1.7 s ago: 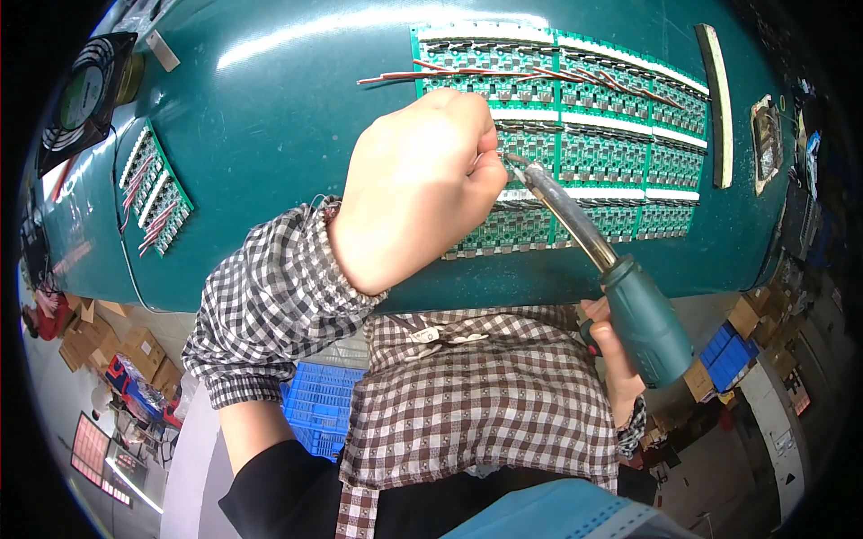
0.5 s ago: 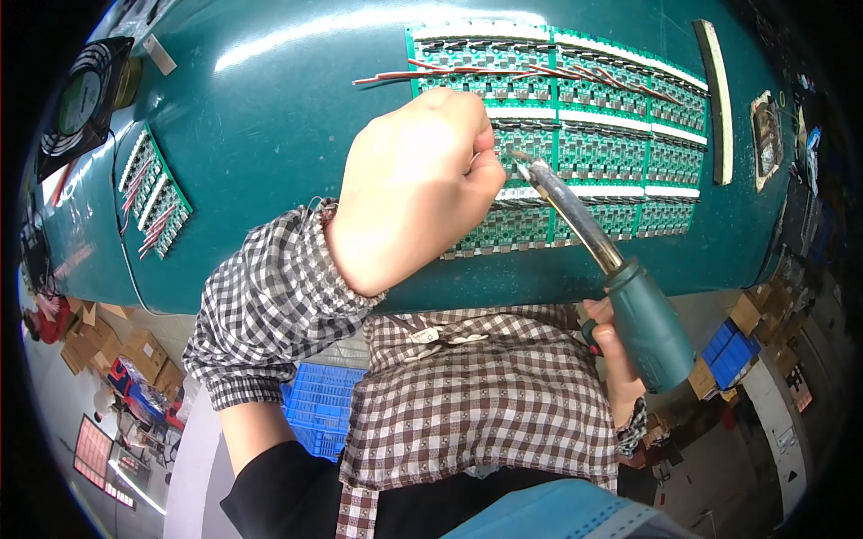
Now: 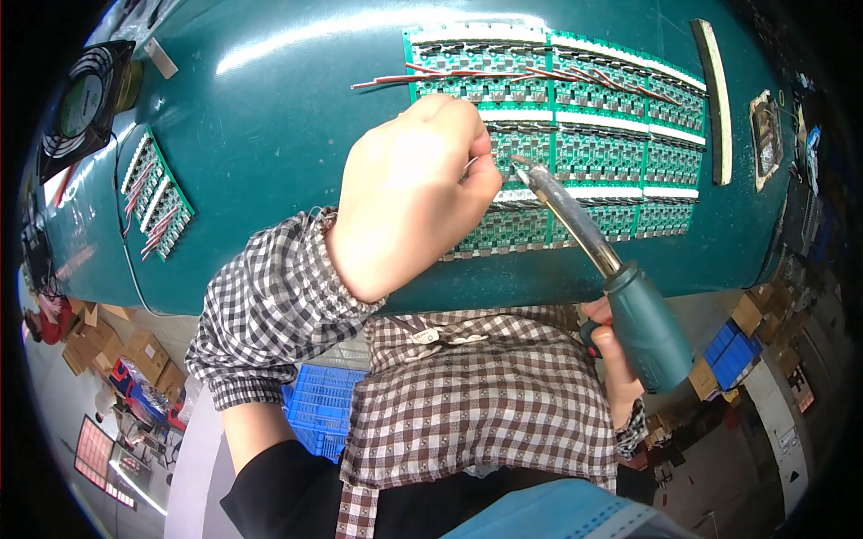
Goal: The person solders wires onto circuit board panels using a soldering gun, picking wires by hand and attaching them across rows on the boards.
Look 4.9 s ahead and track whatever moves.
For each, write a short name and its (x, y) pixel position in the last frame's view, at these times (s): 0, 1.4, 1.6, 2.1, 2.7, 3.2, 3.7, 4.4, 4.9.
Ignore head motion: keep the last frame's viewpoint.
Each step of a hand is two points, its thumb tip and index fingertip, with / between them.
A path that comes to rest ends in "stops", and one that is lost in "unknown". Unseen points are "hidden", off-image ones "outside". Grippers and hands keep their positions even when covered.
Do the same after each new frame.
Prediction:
green soldering gun: (628, 291) (626, 291) (631, 290) (703, 272) (733, 250) (734, 251) (732, 247) (757, 273) (764, 273)
short red and white wire: hidden hidden hidden hidden hidden outside outside (324, 13) (488, 119)
left hand: (473, 154)/(473, 149) (476, 157)/(470, 150) (477, 155)/(474, 150) (473, 154)/(469, 151) outside outside outside outside (478, 122)/(502, 111)
right hand: (575, 333)/(598, 303) (570, 332)/(598, 305) (576, 332)/(602, 304) (695, 301)/(675, 259) (738, 276)/(717, 244) (735, 279)/(717, 245) (732, 270)/(713, 239) (750, 286)/(747, 260) (752, 276)/(752, 260)

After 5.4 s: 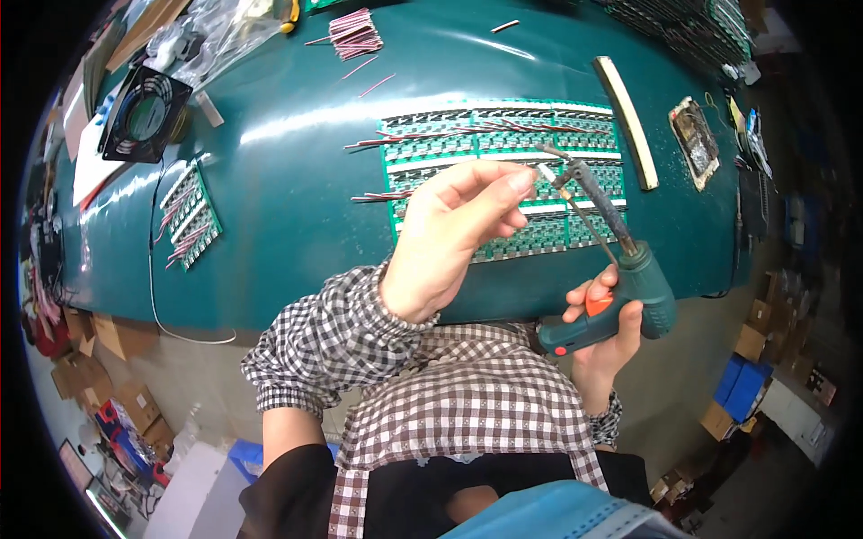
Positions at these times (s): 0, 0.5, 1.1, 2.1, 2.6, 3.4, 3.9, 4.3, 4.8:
green soldering gun: (636, 271) (621, 274) (646, 248) (618, 256) (603, 256) (593, 255) stops
short red and white wire: (529, 172) (512, 170) (445, 184) (442, 193) stops
left hand: (520, 185)/(529, 179) (504, 173)/(515, 173) (429, 188)/(435, 181) (439, 194)/(436, 190) stops
right hand: (645, 304)/(603, 276) (619, 310)/(585, 279) (654, 289)/(622, 244) (619, 292)/(598, 258) (602, 291)/(588, 263) (584, 292)/(579, 262) (571, 299)/(573, 274) (571, 298)/(572, 269) (571, 299)/(575, 266)

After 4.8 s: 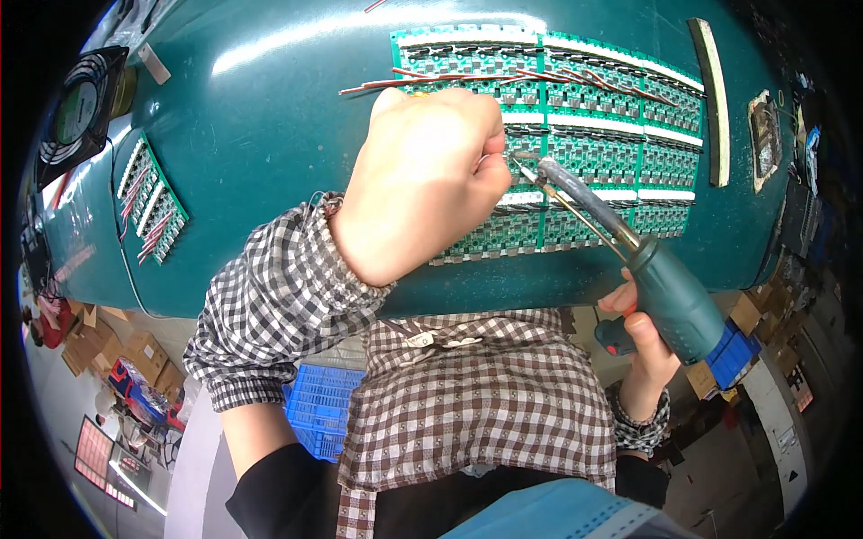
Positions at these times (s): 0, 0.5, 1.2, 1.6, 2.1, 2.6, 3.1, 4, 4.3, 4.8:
green soldering gun: (654, 267) (649, 270) (650, 271) (656, 274) (654, 278) (652, 274) (647, 276) (649, 278) stops
right hand: (628, 322)/(630, 265) (622, 325)/(629, 268) (618, 326)/(629, 270) (625, 328)/(634, 271) (626, 333)/(631, 276) (624, 327)/(627, 274) (618, 330)/(620, 283) (621, 330)/(626, 282) (626, 332)/(632, 274) (621, 336)/(627, 282)

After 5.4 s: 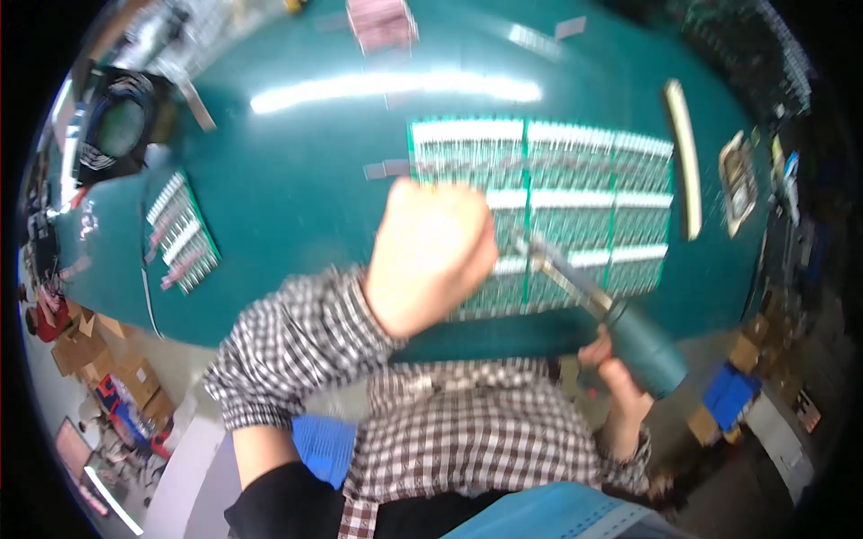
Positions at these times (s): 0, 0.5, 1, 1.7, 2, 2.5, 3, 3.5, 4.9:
green soldering gun: (624, 325) (619, 310) (629, 324) (621, 327) (623, 327) (614, 332) (614, 329) (612, 330) (691, 306)
left hand: (476, 230)/(473, 234) (473, 247)/(469, 247) (472, 239)/(473, 240) (467, 240)/(469, 242) (467, 239)/(469, 240) (466, 243)/(469, 242) (469, 241)/(472, 240) (469, 240)/(470, 239) (468, 247)/(469, 245)
right hand: (602, 365)/(602, 335) (603, 337)/(604, 317) (616, 364)/(611, 322) (602, 372)/(605, 333) (595, 378)/(613, 320) (577, 382)/(597, 331) (578, 377)/(596, 332) (575, 378)/(592, 337) (701, 331)/(669, 301)

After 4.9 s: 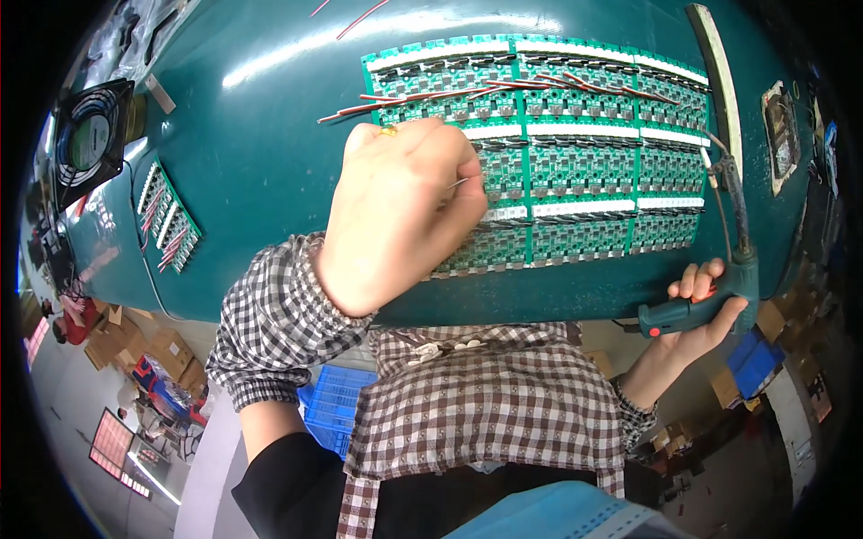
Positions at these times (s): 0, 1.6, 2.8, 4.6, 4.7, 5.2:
green soldering gun: (738, 274) (733, 261) (750, 245) (724, 358) (718, 358) (653, 377)
short red and white wire: (462, 181) hidden hidden (482, 210) (480, 208) hidden
left hand: (461, 184)/(461, 181) (473, 114)/(463, 100) (451, 52)/(439, 45) (477, 203)/(479, 209) (476, 202)/(476, 210) (481, 209)/(486, 213)
right hand: (746, 306)/(713, 263) (735, 260)/(712, 234) (758, 245)/(732, 217) (715, 395)/(699, 341) (705, 402)/(692, 345) (615, 424)/(628, 359)

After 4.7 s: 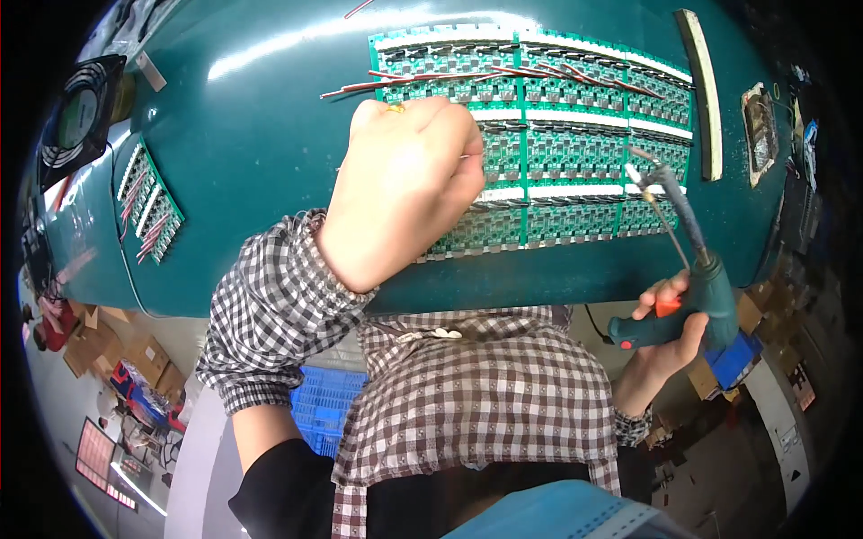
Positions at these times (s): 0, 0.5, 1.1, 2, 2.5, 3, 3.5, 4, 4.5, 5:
green soldering gun: (705, 278) (652, 300) (643, 282) (633, 280) (632, 280) (632, 279) (632, 282) (637, 281) (687, 270) (714, 238)
short red and white wire: (465, 156) hidden hidden hidden hidden hidden hidden hidden hidden (428, 142)
left hand: (460, 154)/(463, 155) (465, 159)/(473, 157) (471, 143)/(476, 141) (472, 145)/(474, 143) (471, 145)/(472, 143) (469, 145)/(470, 142) (471, 145)/(473, 143) (468, 146)/(469, 144) (464, 150)/(473, 145) (408, 166)/(410, 136)
right hand: (705, 319)/(678, 273) (630, 350)/(622, 294) (605, 335)/(614, 275) (592, 331)/(607, 274) (594, 329)/(607, 272) (589, 330)/(606, 273) (589, 330)/(607, 273) (598, 333)/(608, 276) (677, 312)/(647, 272) (720, 273)/(685, 233)

